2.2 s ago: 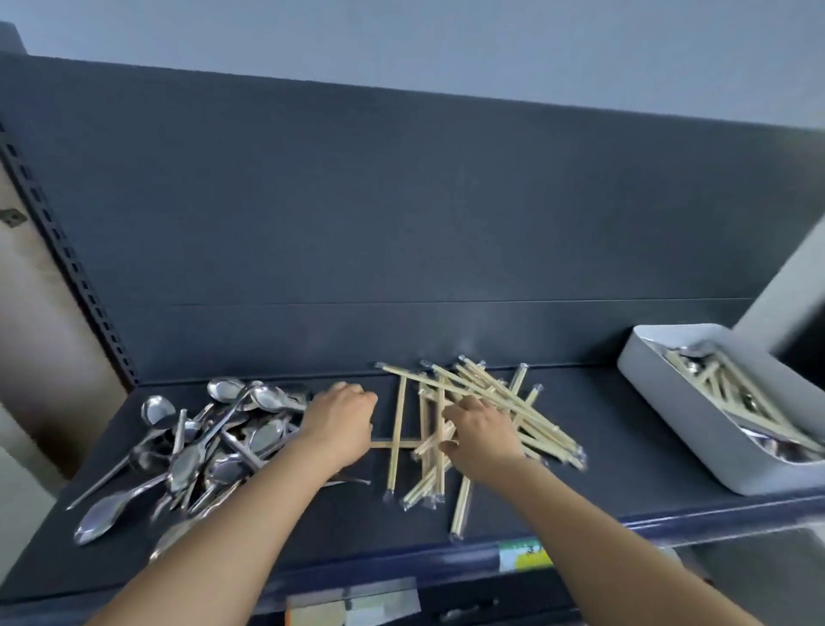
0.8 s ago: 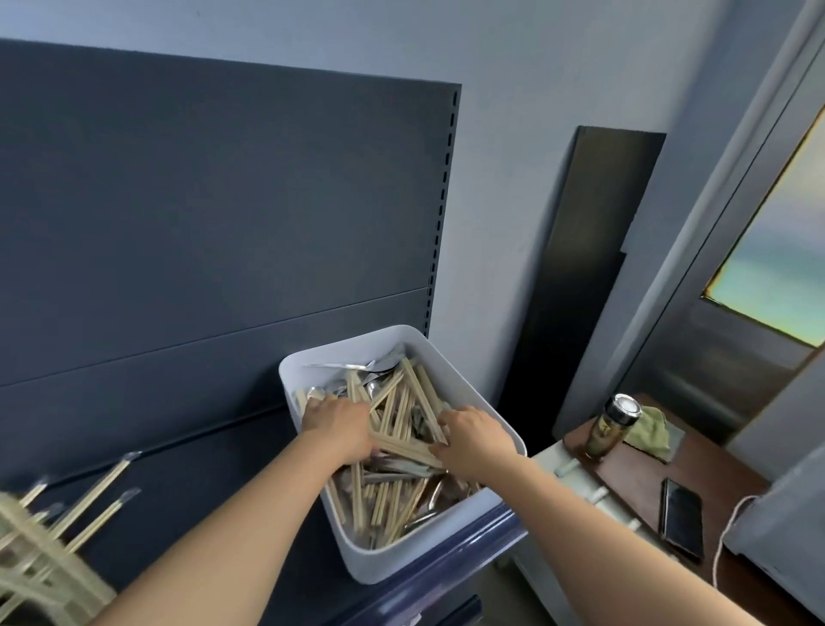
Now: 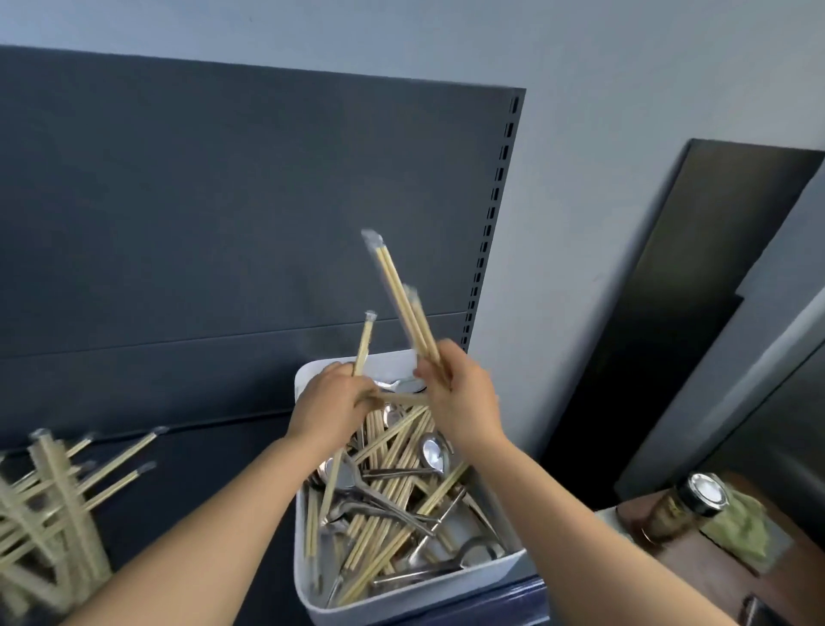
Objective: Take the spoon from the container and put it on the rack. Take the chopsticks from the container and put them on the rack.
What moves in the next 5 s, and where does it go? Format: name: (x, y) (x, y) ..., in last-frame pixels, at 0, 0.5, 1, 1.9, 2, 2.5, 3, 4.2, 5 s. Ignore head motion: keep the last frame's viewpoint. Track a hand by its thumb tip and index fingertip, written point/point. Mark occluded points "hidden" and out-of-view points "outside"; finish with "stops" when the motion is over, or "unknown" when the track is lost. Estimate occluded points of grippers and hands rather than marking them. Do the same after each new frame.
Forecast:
wrapped wooden chopsticks: (353, 394) (301, 375) (81, 441) outside outside hidden hidden hidden hidden
wrapped wooden chopsticks: (415, 323) (425, 216) (124, 321) outside (1, 547) (37, 556) (37, 556) (37, 556) hidden
bunch of metal spoons: hidden hidden hidden hidden hidden hidden (362, 486) (378, 417) (99, 548)
left hand: (384, 393)/(384, 395) (327, 326)/(327, 362) (66, 421)/(70, 397) outside outside (23, 513)/(49, 473) (282, 478)/(293, 452) (343, 400)/(339, 407) (19, 561)/(46, 561)
right hand: (424, 357)/(421, 372) (386, 253)/(352, 245) (130, 352)/(113, 381) (39, 537)/(41, 492) (33, 545)/(48, 515) (145, 510)/(164, 455) (407, 499)/(404, 469) (417, 387)/(420, 394) (169, 463)/(154, 476)

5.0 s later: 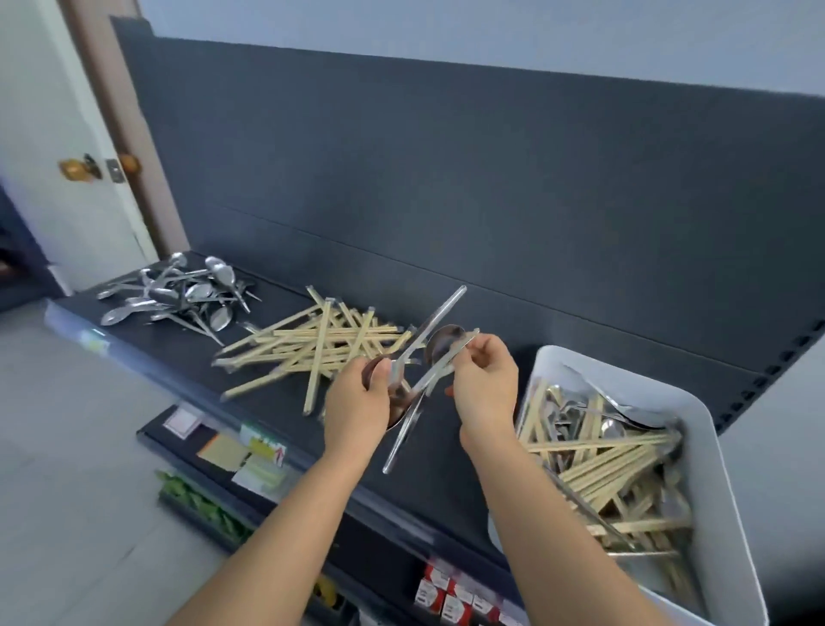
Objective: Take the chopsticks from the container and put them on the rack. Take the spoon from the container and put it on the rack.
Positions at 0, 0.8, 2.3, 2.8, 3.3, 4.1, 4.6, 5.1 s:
bunch of metal spoons: (418, 372) (159, 293) (180, 262) (165, 267) hidden hidden hidden hidden
bunch of wrapped chopsticks: hidden hidden hidden hidden (526, 425) (611, 458) (605, 452) (660, 434)
left hand: (381, 356)/(388, 365) (131, 304)/(135, 314) (189, 287)/(203, 276) (252, 321)/(271, 311) (393, 386)/(412, 369) (595, 480)/(596, 444) (595, 464)/(585, 462) (627, 455)/(632, 460)
right hand: (462, 349)/(456, 350) (203, 285)/(195, 284) (224, 311)/(243, 300) (286, 361)/(312, 347) (432, 443)/(470, 422) (616, 497)/(644, 512) (614, 473)/(621, 477) (650, 467)/(707, 443)

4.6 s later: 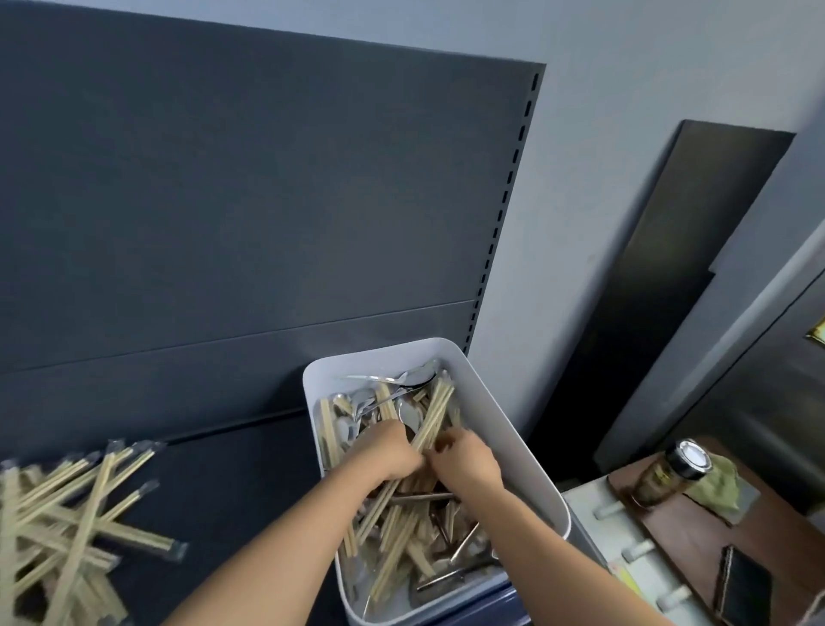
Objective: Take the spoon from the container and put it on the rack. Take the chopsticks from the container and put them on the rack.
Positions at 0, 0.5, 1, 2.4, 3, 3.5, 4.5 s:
bunch of wrapped chopsticks: (415, 445) (446, 405) (446, 346) outside outside outside hidden
left hand: (411, 456)/(402, 458) (431, 434)/(438, 438) (426, 338)/(440, 329) outside outside (263, 493)/(257, 451) (361, 419)/(360, 394)
right hand: (428, 452)/(433, 448) (450, 431)/(473, 379) (451, 336)/(443, 343) outside/(5, 522) (100, 549)/(110, 494) (374, 507)/(365, 463) (436, 426)/(443, 420)

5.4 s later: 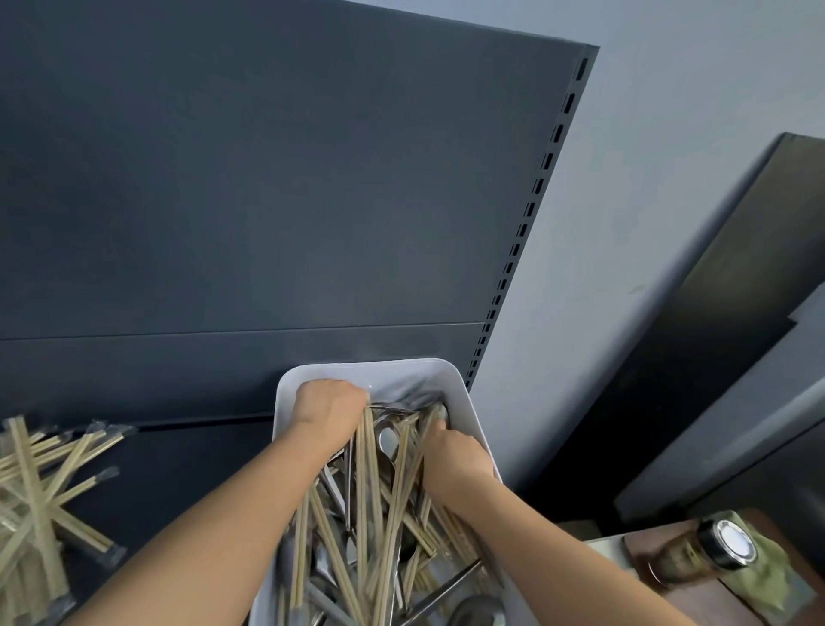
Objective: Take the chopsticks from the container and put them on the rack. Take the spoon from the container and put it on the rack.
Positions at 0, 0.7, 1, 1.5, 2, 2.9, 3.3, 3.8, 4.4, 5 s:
bunch of metal spoons: (400, 409) (395, 368) (304, 425) outside hidden outside outside outside hidden hidden
left hand: (335, 399)/(347, 399) (339, 393)/(334, 418) (245, 471)/(253, 499) outside unknown
right hand: (446, 460)/(449, 408) (395, 387)/(419, 330) (323, 438)/(329, 364) outside unknown

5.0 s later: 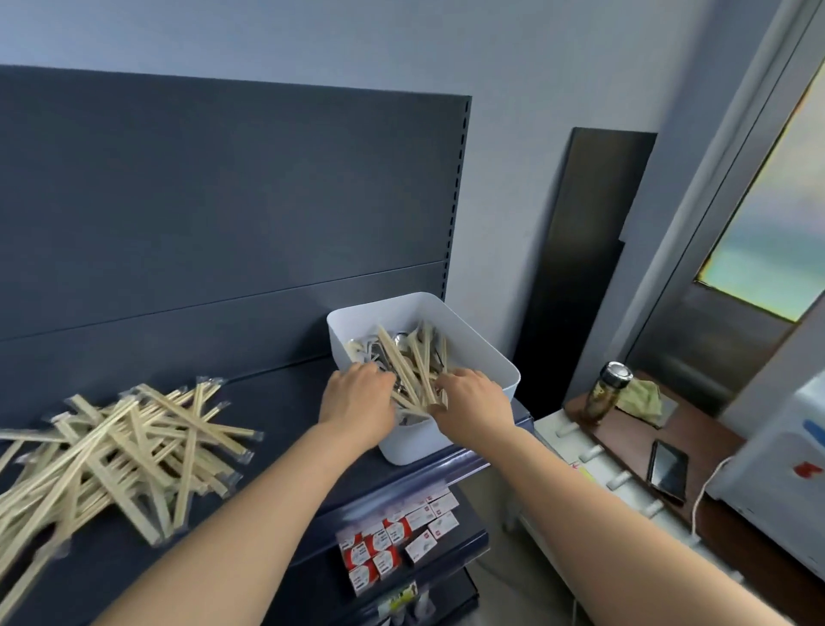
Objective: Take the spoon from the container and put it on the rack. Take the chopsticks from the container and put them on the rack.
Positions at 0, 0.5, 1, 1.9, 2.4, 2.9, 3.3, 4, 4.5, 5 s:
wrapped wooden chopsticks: (397, 365) (398, 354) (403, 348) (354, 284) (158, 395) (10, 476) (17, 465) (54, 467) hidden hidden
wrapped wooden chopsticks: (423, 364) (426, 355) (424, 353) (396, 255) (182, 378) (105, 454) (117, 448) (120, 442) (120, 442) hidden
left hand: (391, 391)/(388, 383) (403, 371)/(397, 358) (406, 362)/(403, 363) (335, 295)/(349, 308) (158, 389)/(159, 393) (74, 476)/(45, 441) (79, 459)/(68, 431) (305, 379)/(297, 358) (394, 368)/(392, 368) (376, 352)/(381, 332)
right hand: (429, 401)/(437, 386) (427, 379)/(440, 380) (425, 368)/(430, 372) (391, 288)/(401, 300) (175, 385)/(177, 406) (118, 443)/(122, 412) (142, 443)/(150, 419) (376, 378)/(369, 351) (444, 376)/(443, 361) (408, 353)/(407, 341)

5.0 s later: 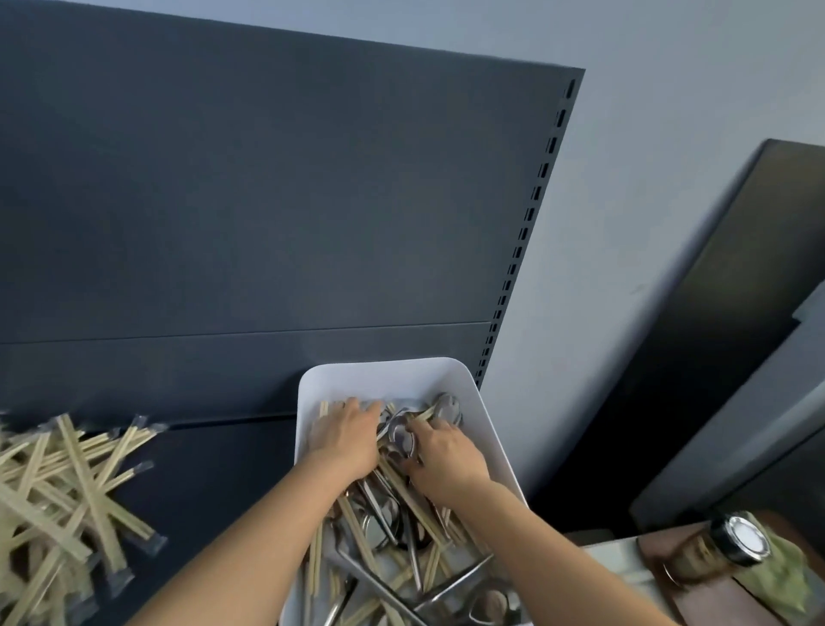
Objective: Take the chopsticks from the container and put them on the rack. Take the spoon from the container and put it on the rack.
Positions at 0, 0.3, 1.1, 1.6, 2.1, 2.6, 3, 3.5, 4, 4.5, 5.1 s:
pair of metal spoons: (380, 452) (369, 444) (376, 394) (303, 411) outside outside outside outside outside outside hidden
pair of metal spoons: (415, 458) (408, 453) (429, 403) (358, 406) (57, 529) outside outside outside outside outside hidden
left hand: (360, 438)/(380, 403) (365, 430)/(377, 407) (376, 396)/(352, 404) (312, 390)/(309, 432) outside outside outside outside outside outside outside
right hand: (400, 457)/(408, 432) (394, 451)/(403, 445) (434, 375)/(429, 373) (369, 372)/(364, 371) (49, 490)/(48, 484) outside outside outside outside outside outside

